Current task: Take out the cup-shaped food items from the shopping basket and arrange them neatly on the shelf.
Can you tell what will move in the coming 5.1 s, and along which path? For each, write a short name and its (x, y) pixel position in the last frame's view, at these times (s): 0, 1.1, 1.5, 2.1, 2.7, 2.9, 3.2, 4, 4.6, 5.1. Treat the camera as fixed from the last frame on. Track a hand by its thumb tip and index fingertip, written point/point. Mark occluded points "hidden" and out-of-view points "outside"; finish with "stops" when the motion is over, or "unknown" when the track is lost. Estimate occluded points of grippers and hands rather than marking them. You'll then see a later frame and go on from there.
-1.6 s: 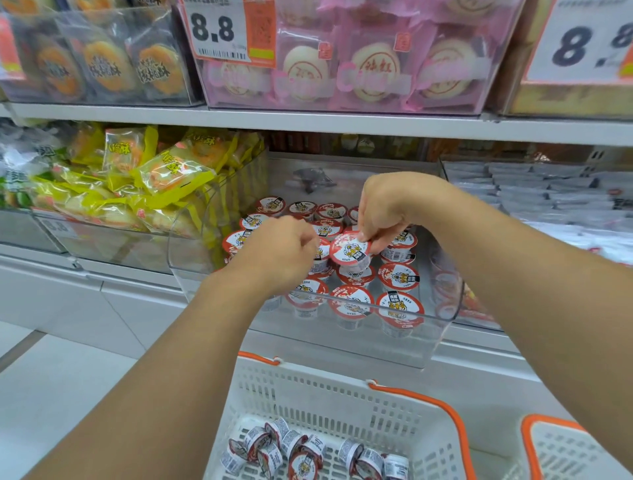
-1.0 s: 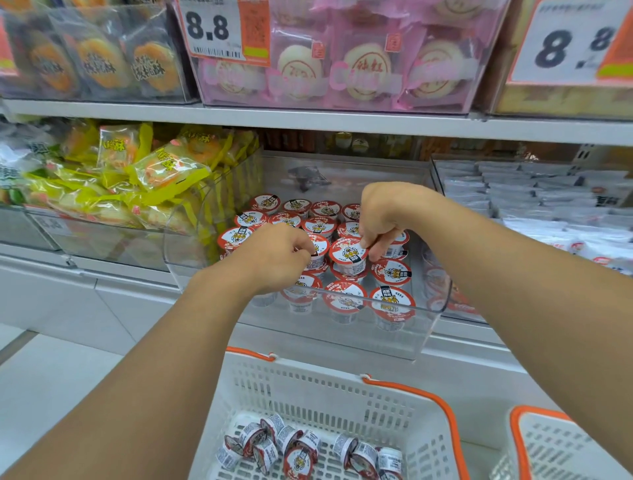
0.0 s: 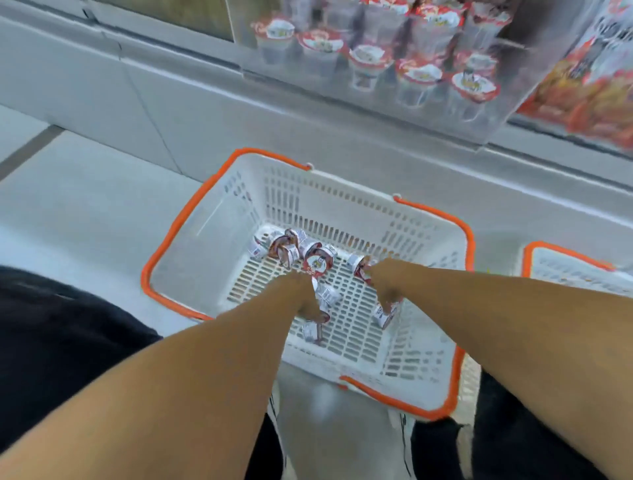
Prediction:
red-rimmed snack cup: (435, 28) (435, 28) (435, 28) (435, 28) (443, 5) (439, 11) (435, 22) (390, 5) stops
red-rimmed snack cup: (384, 314) (483, 83) outside outside (509, 1) stops
red-rimmed snack cup: hidden (333, 105) outside outside outside outside outside outside (273, 19) (277, 19)
red-rimmed snack cup: hidden (326, 129) outside outside outside outside outside outside outside outside
left hand: (325, 319)/(304, 278) (358, 94)/(345, 107) outside outside outside outside outside outside outside outside
right hand: (375, 304)/(375, 285) (446, 99)/(453, 117) outside (482, 30)/(492, 8) (434, 34)/outside (436, 39)/outside (433, 44)/(438, 17) outside outside outside

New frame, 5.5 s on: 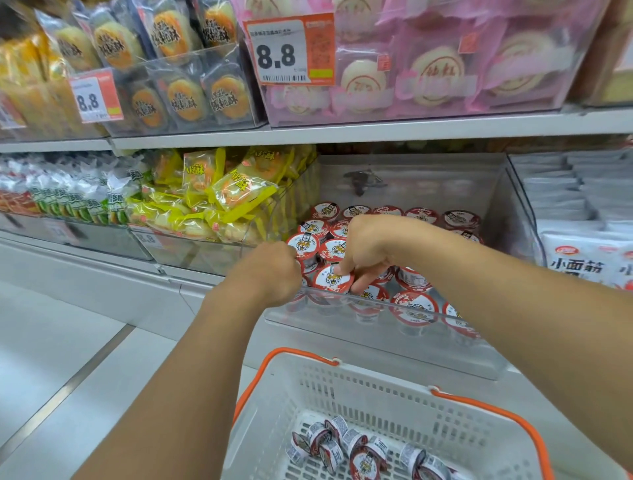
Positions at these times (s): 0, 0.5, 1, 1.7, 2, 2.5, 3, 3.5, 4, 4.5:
red-rimmed snack cup: hidden hidden hidden outside outside outside outside (382, 392) (366, 267) (362, 279)
red-rimmed snack cup: hidden hidden hidden hidden hidden hidden (362, 473) (333, 336) (314, 222) (332, 227)
red-rimmed snack cup: hidden hidden hidden hidden hidden hidden outside (301, 379) (291, 246) (310, 245)
left hand: (289, 259)/(284, 274) (283, 262)/(294, 239) (280, 271)/(284, 262) (317, 471)/(299, 446) (328, 473)/(313, 421) (323, 471)/(309, 451) outside (350, 360)/(334, 337) (333, 239)/(304, 221) (348, 244)/(322, 218)
right hand: (333, 268)/(347, 272) (334, 249)/(337, 241) (335, 250)/(317, 251) outside/(395, 474) outside/(381, 469) outside (364, 459)/outside (353, 332)/(349, 357) (351, 278)/(347, 262) (375, 294)/(370, 284)

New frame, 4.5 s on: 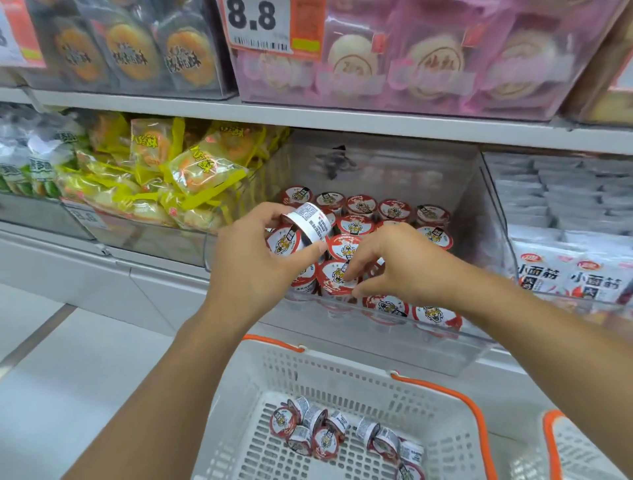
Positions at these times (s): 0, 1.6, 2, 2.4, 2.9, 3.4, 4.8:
red-rimmed snack cup: (310, 224) hidden (391, 293) stops
red-rimmed snack cup: (284, 242) (322, 254) (354, 241) (448, 285) (446, 301) stops
left hand: (326, 243)/(298, 212) (352, 265)/(337, 238) (389, 270)/(359, 206) (378, 271)/(370, 254) (392, 282)/(379, 293) (362, 365)/(344, 382) (323, 468)/(320, 446)

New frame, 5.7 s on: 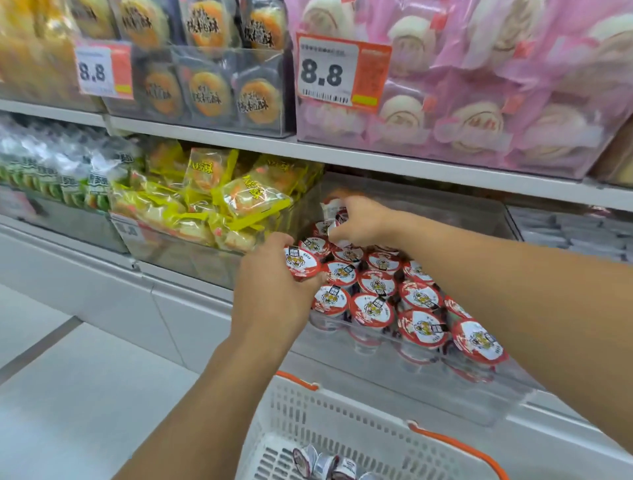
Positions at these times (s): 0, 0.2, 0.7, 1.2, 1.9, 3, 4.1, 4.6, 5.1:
red-rimmed snack cup: (334, 213) (331, 220) (328, 219) stops
red-rimmed snack cup: (301, 261) (308, 267) (308, 261) (309, 259) (312, 258) (389, 234) hidden (391, 235) (391, 235)
red-rimmed snack cup: hidden hidden hidden hidden hidden hidden outside (395, 427) (449, 255)
red-rimmed snack cup: hidden hidden hidden hidden hidden hidden outside outside (391, 276)
left hand: (327, 273)/(294, 238) (331, 275)/(307, 244) (330, 266)/(304, 234) (329, 268)/(300, 229) (337, 269)/(304, 227) (358, 282)/(335, 278) outside (324, 476)/outside (406, 259)/(401, 251)
right hand: (327, 234)/(331, 203) (327, 231)/(320, 212) (336, 228)/(333, 204) (352, 233)/(351, 203) (336, 232)/(319, 218) (396, 226)/(404, 222) outside unknown

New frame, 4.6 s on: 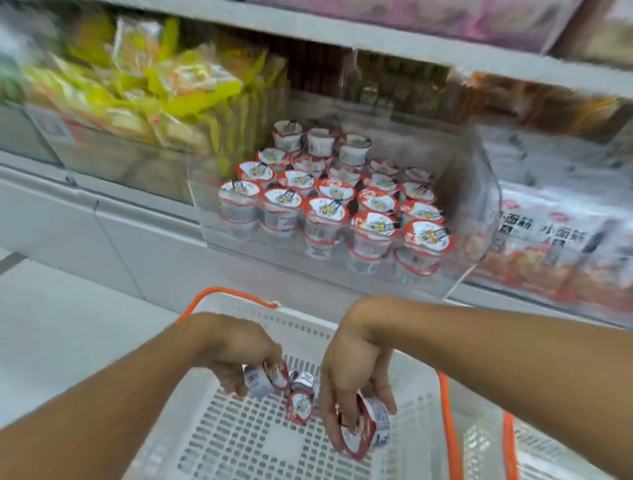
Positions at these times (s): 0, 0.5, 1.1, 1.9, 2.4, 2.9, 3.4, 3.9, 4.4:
red-rimmed snack cup: (348, 329) (410, 146) (390, 153) (390, 153) (390, 153) (390, 153) (390, 153) hidden hidden
red-rimmed snack cup: (265, 377) (344, 151) (330, 175) (351, 157) (418, 135) (423, 161) (427, 175) hidden hidden
red-rimmed snack cup: hidden hidden hidden hidden hidden hidden hidden (299, 382) (299, 406)
red-rimmed snack cup: hidden hidden hidden hidden hidden hidden hidden (280, 374) (272, 401)
left hand: (276, 366)/(271, 380) (360, 127)/(357, 127) (358, 193)/(330, 163) (375, 181)/(335, 119) (363, 174)/(344, 154) (360, 172)/(348, 158) (293, 331)/(278, 328) (286, 387)/(265, 358) (275, 397)/(259, 381)

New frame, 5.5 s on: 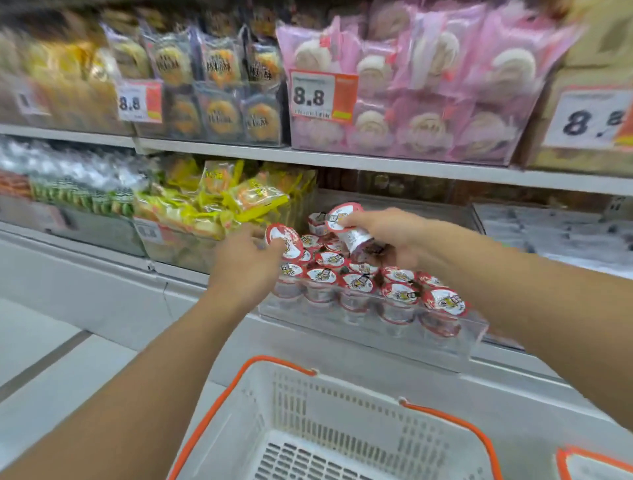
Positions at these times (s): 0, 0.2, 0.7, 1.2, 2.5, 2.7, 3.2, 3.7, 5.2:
red-rimmed snack cup: (343, 219) (314, 219) (311, 234) stops
red-rimmed snack cup: (364, 246) (346, 229) (344, 237) (353, 234) (339, 237) (339, 237) (340, 238) (340, 238) hidden
red-rimmed snack cup: (283, 241) (279, 229) (278, 226) (286, 227) (302, 231) (317, 217) (371, 242) (368, 256) hidden
red-rimmed snack cup: hidden hidden hidden hidden hidden hidden hidden outside (408, 224)
red-rimmed snack cup: outside outside outside outside outside outside outside outside (444, 231)
left hand: (283, 234)/(278, 243) (272, 219)/(264, 217) (277, 216)/(268, 208) (286, 216)/(277, 206) (296, 222)/(286, 216) (314, 210)/(312, 207) (328, 235)/(325, 231) (339, 349)/(325, 350) (413, 236)/(400, 210)
right hand: (335, 225)/(341, 230) (307, 220)/(324, 222) (318, 225)/(332, 220) (329, 228)/(340, 225) (334, 224)/(329, 219) (327, 214)/(321, 220) (376, 234)/(385, 232) (401, 410)/(400, 406) (438, 241)/(438, 213)

